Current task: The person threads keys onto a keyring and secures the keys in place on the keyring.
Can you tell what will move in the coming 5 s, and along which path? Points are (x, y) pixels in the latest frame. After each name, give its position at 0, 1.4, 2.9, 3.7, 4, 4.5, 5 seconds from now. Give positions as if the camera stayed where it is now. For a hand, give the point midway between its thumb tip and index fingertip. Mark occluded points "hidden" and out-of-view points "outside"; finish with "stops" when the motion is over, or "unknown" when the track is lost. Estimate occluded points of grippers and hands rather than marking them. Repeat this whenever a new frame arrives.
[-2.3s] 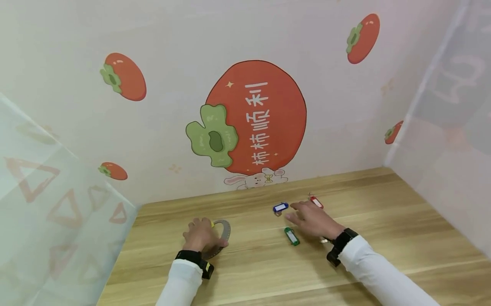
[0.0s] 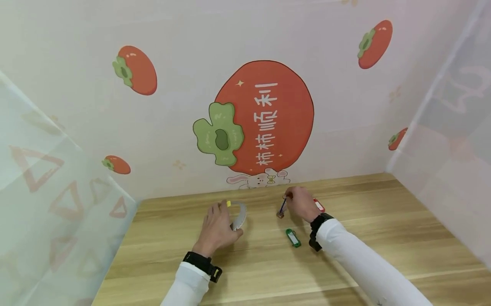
perforated metal keyring plate with yellow handle: (236, 216) (244, 215) (246, 212) (248, 212) (250, 211) (254, 211) (258, 212)
left hand: (229, 215) (236, 214) (238, 211) (242, 210) (242, 210) (247, 211) (251, 212)
right hand: (283, 199) (285, 193) (283, 193) (286, 195) (285, 195) (280, 199) (274, 202)

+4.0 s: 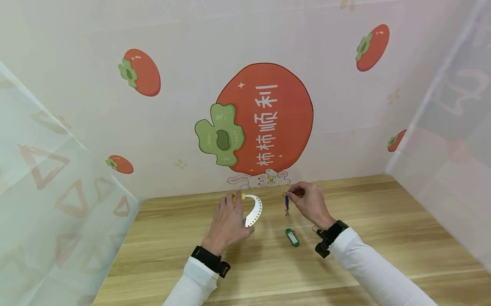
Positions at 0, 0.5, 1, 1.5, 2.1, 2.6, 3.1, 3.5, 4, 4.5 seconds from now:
perforated metal keyring plate with yellow handle: (250, 210) (254, 210) (258, 211) (260, 212) (260, 213) (260, 213) (260, 213) (261, 214) stops
key with blue tag: (287, 203) (281, 206) (275, 210) (273, 214) (272, 215) (272, 217) (273, 217) (274, 217) (275, 218) (278, 218)
left hand: (242, 209) (247, 210) (251, 211) (252, 213) (252, 213) (252, 214) (252, 214) (253, 214) stops
right hand: (284, 194) (280, 199) (273, 202) (270, 204) stops

